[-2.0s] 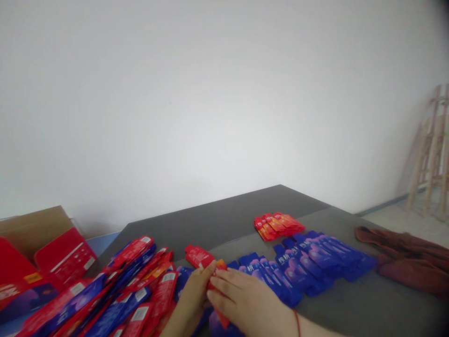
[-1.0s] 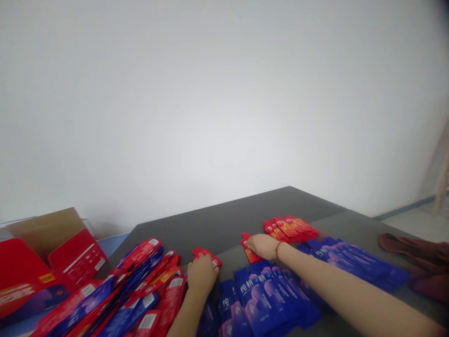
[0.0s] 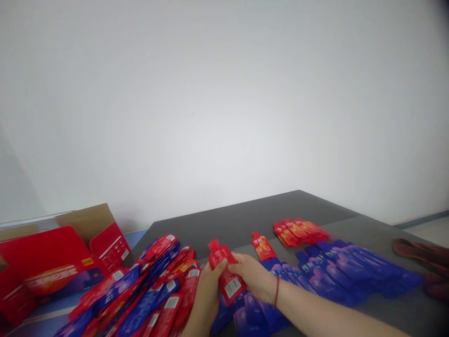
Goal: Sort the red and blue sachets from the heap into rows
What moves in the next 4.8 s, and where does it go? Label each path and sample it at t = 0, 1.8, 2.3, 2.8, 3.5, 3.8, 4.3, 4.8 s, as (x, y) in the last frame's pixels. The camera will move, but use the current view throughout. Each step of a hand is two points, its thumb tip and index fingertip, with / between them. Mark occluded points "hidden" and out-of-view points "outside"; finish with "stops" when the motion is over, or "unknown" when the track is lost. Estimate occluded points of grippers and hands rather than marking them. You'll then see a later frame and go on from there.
red sachet: (227, 272) (259, 247) stops
blue sachet: hidden hidden hidden (222, 311) (220, 315) (211, 299) (213, 294) (214, 280)
left hand: (224, 256)/(224, 252) (264, 260)/(261, 245) (241, 250)/(244, 245) (211, 315)/(222, 285) (204, 312)/(220, 291) (195, 295)/(209, 285) (199, 288)/(211, 282) (203, 285)/(195, 269)
right hand: (225, 271)/(220, 264) (267, 248)/(267, 243) (262, 248)/(262, 241) (262, 248)/(261, 242) (221, 317)/(218, 294) (215, 318)/(209, 299) (221, 322)/(211, 302) (229, 300)/(217, 281)

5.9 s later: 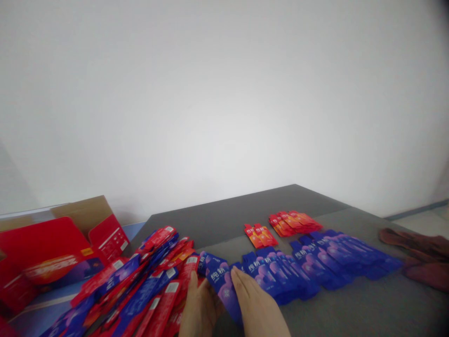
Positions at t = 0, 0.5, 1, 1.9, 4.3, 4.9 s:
blue sachet: (227, 290) (251, 291) (250, 292) (242, 287) stops
blue sachet: (208, 263) (208, 263) (208, 263) (208, 263) (211, 284) (210, 301)
left hand: (205, 269)/(222, 268) (235, 284)/(238, 284) (234, 294)/(235, 278) (208, 288)/(213, 274) (205, 263)/(211, 260) (202, 263)/(205, 264)
right hand: (243, 299)/(227, 275) (260, 289)/(243, 279) (248, 292)/(234, 284) (214, 330)/(203, 320) (209, 283)/(206, 279) (221, 312)/(212, 281)

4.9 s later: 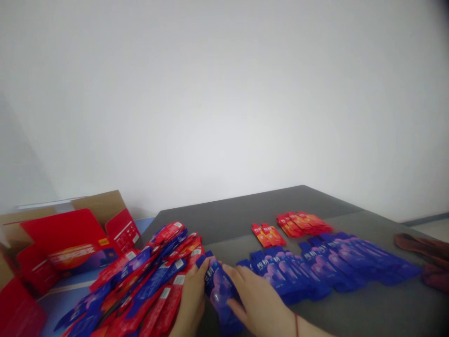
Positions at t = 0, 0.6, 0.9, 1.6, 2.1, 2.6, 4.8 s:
blue sachet: (222, 293) (232, 292) (232, 290) (235, 291) (230, 298) stops
left hand: (211, 258)/(214, 259) (223, 281)/(223, 262) (225, 286)/(229, 268) (226, 279)/(232, 270) (204, 271)/(203, 252) (210, 275)/(209, 254) (227, 270)/(226, 282)
right hand: (231, 305)/(222, 275) (231, 310)/(224, 292) (226, 314)/(220, 295) (234, 321)/(229, 304) (203, 258)/(198, 258) (207, 270)/(204, 271) (235, 319)/(221, 310)

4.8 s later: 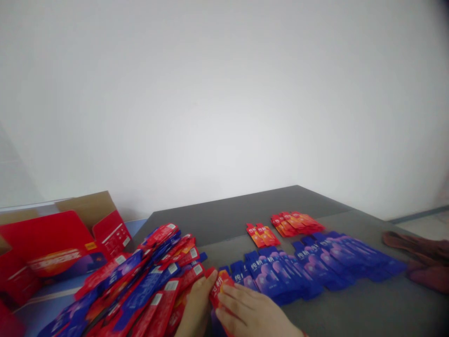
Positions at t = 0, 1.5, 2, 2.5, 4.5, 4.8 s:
red sachet: (223, 296) hidden (247, 239) stops
left hand: (220, 273)/(219, 285) (211, 270)/(217, 267) (227, 255)/(234, 252) (249, 252)/(249, 242) (213, 245)/(213, 244) (212, 248)/(210, 250)

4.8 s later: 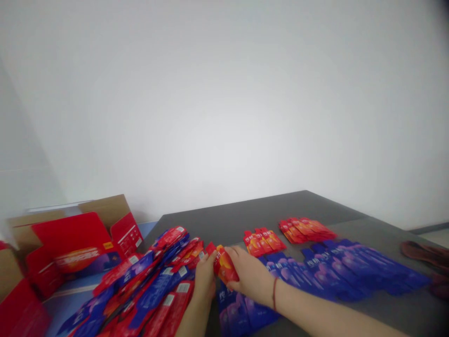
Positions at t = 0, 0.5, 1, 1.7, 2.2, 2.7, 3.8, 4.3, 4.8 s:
red sachet: (224, 265) (228, 262) (242, 254) (245, 245) (245, 240) stops
red sachet: hidden hidden (194, 281) (195, 282) (221, 264) (226, 269) (234, 247) (240, 252) (239, 250)
left hand: (220, 251)/(219, 253) (231, 256)/(232, 256) (204, 277)/(207, 276) (203, 301)/(205, 281) (221, 256)/(216, 236) (222, 255)/(220, 263) (233, 249)/(232, 261) (240, 254)/(239, 268) (240, 255)/(239, 265)
right hand: (230, 284)/(224, 252) (235, 271)/(226, 258) (249, 258)/(238, 250) (243, 253)/(244, 250) (233, 250)/(227, 249) unknown

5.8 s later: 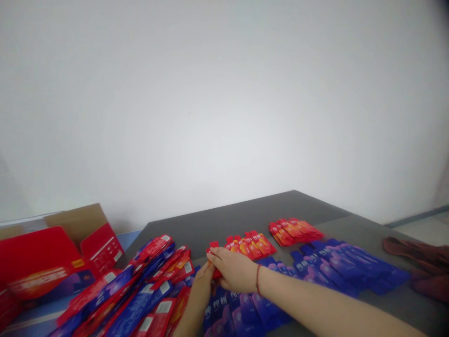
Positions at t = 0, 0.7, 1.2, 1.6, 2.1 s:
red sachet: (217, 259) (234, 251) stops
red sachet: hidden hidden hidden (177, 307) (211, 278)
left hand: (216, 259)/(222, 266) (203, 256)/(214, 263) (195, 271)/(201, 267) (189, 303)/(192, 293) (204, 277)/(207, 284)
right hand: (217, 281)/(206, 257) (259, 250)/(247, 242) (255, 250)/(249, 246) (229, 268)/(224, 265) (216, 287)/(208, 263)

